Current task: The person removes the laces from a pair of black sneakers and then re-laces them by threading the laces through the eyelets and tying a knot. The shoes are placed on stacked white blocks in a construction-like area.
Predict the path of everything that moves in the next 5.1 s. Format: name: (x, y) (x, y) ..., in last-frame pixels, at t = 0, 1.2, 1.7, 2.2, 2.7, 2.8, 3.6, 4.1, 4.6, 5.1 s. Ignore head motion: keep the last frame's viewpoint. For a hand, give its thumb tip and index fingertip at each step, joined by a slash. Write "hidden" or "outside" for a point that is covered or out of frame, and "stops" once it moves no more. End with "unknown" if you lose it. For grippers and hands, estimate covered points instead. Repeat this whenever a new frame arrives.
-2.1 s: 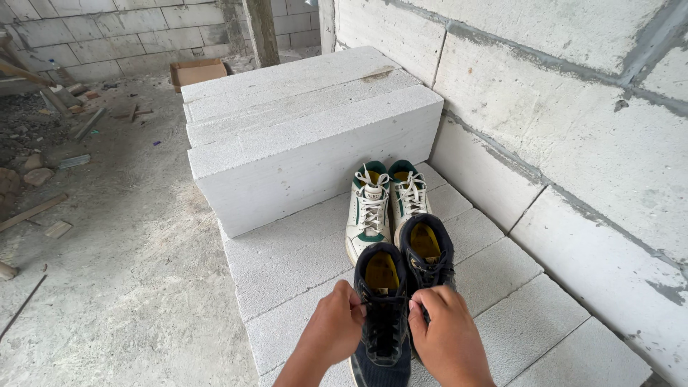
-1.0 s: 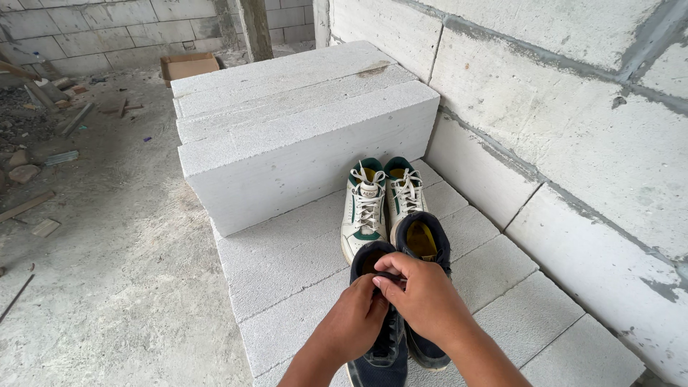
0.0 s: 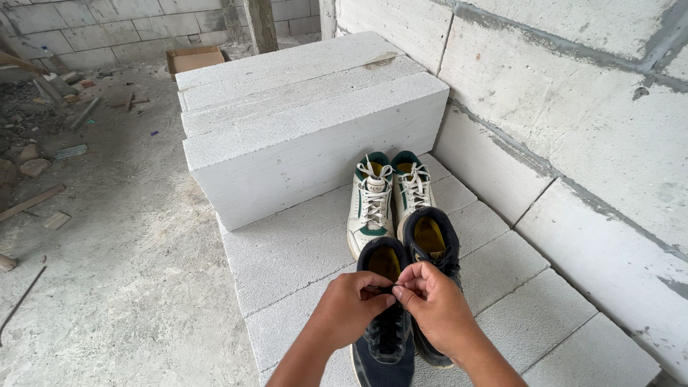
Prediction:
black sneaker with yellow insole: (384, 317) (383, 315) (380, 326) (381, 316) (376, 309) (374, 298) (373, 276) (380, 286) (372, 269) (341, 286)
black sneaker with yellow insole: (435, 271) (435, 271) (435, 271) (435, 271) (434, 286) (434, 286) (436, 281) (441, 295) (440, 288) (469, 307)
left hand: (394, 296)/(389, 289) (363, 304)/(370, 295) (358, 325)/(369, 297) (378, 324)/(334, 293) (374, 308)/(355, 294) (370, 296)/(351, 280) (380, 336)/(335, 294) (401, 369)/(342, 301) (383, 291)/(341, 282) (347, 301)/(328, 318)
right hand: (396, 289)/(399, 284) (406, 299)/(405, 302) (412, 310)/(407, 300) (452, 296)/(476, 298) (437, 289)/(451, 279) (442, 290)/(449, 276) (438, 326)/(464, 299) (414, 359)/(468, 307) (424, 281)/(447, 282) (460, 297)/(482, 323)

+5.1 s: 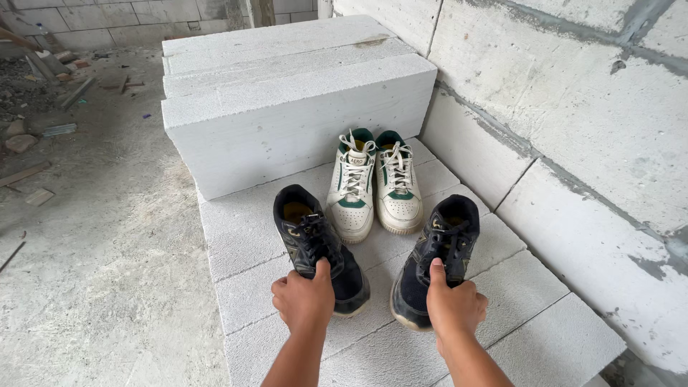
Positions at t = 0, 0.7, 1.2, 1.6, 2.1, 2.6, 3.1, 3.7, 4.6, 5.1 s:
black sneaker with yellow insole: (319, 249) (332, 249) (333, 264) (330, 279) (308, 259) (308, 259) (319, 261) (318, 259) outside outside
black sneaker with yellow insole: (437, 260) (435, 239) (435, 239) (445, 270) (461, 247) (461, 247) (451, 275) (436, 304) outside outside
white and green sneaker: (397, 183) (391, 171) (404, 192) (399, 206) (399, 206) (401, 208) (399, 217) stops
left hand: (323, 262)/(305, 281) (366, 266)/(299, 221) (355, 282)/(298, 233) (330, 249)/(280, 224) (356, 251)/(362, 205) (357, 238)/(359, 215) (330, 266)/(278, 251) (328, 247)/(291, 225) (195, 316)/(299, 273) (230, 289)/(312, 262)
right hand: (436, 263)/(458, 291) (394, 225)/(400, 190) (403, 251)/(405, 228) (436, 268)/(476, 268) (397, 274)/(431, 238) (390, 276)/(391, 256) (440, 283)/(487, 293) (414, 269)/(466, 242) (510, 309)/(430, 276) (503, 314)/(423, 277)

